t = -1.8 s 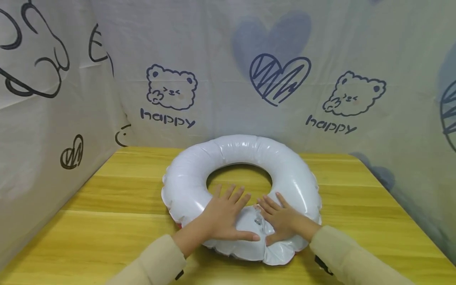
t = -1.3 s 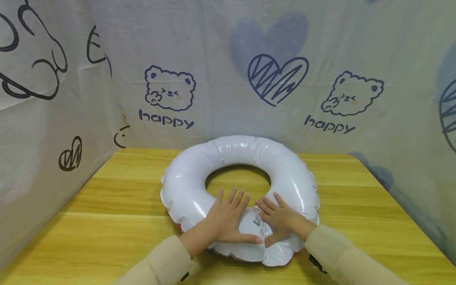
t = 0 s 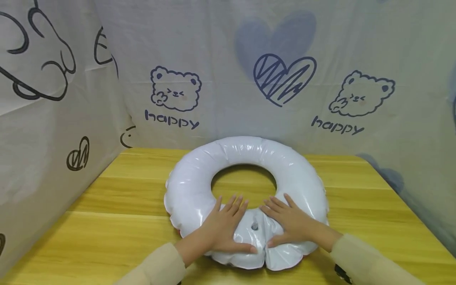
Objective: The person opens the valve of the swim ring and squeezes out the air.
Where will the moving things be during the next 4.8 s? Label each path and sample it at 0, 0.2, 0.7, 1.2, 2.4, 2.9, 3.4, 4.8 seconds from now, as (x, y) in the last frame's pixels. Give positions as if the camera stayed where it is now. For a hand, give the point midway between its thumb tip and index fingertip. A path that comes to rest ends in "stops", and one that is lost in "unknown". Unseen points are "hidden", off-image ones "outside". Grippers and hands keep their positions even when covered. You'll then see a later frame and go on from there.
right hand: (260, 220) (260, 219) (253, 217) (249, 221) (247, 226) stops

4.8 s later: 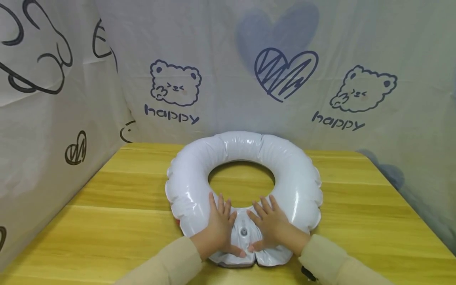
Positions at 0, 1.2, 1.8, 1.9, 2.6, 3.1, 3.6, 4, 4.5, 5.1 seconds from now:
left hand: (238, 229) (224, 217) (225, 222) (224, 222) (225, 225) (225, 226) (225, 226) (225, 227) (226, 223) (238, 219)

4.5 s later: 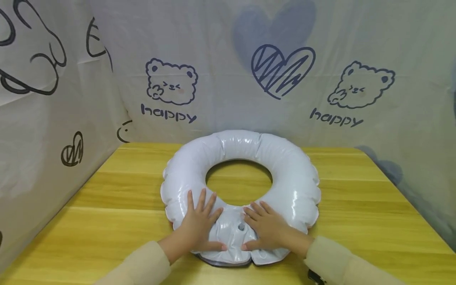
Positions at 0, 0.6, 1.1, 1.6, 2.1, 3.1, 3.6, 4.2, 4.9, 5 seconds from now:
white inflatable swim ring: (240, 196) (241, 197) (241, 196) (241, 196) (241, 196) (242, 196) (251, 196) (251, 195) (247, 196) (245, 196)
left hand: (224, 222) (236, 218) (234, 224) (234, 226) unknown
right hand: (240, 225) (241, 225) (240, 226) (240, 226) (240, 225) (245, 209) (278, 199) (272, 218) (249, 226) (243, 227)

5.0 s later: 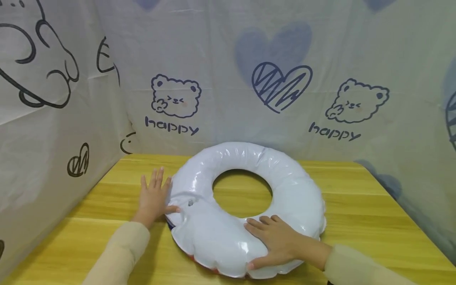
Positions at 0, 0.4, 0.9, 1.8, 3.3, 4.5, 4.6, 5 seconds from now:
left hand: (177, 191) (172, 182) (219, 213) (235, 235) (237, 238) unknown
right hand: (244, 238) (230, 237) (248, 225) (246, 230) (242, 232) unknown

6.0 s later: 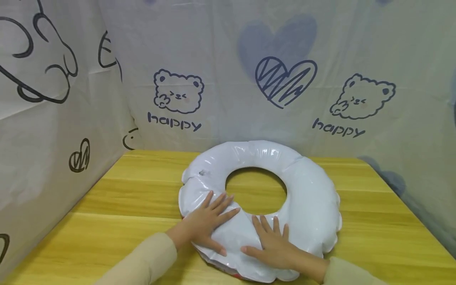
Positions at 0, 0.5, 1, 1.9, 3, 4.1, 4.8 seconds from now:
left hand: (231, 225) (238, 226) (251, 236) (250, 236) unknown
right hand: (245, 226) (258, 222) (264, 227) (256, 229) unknown

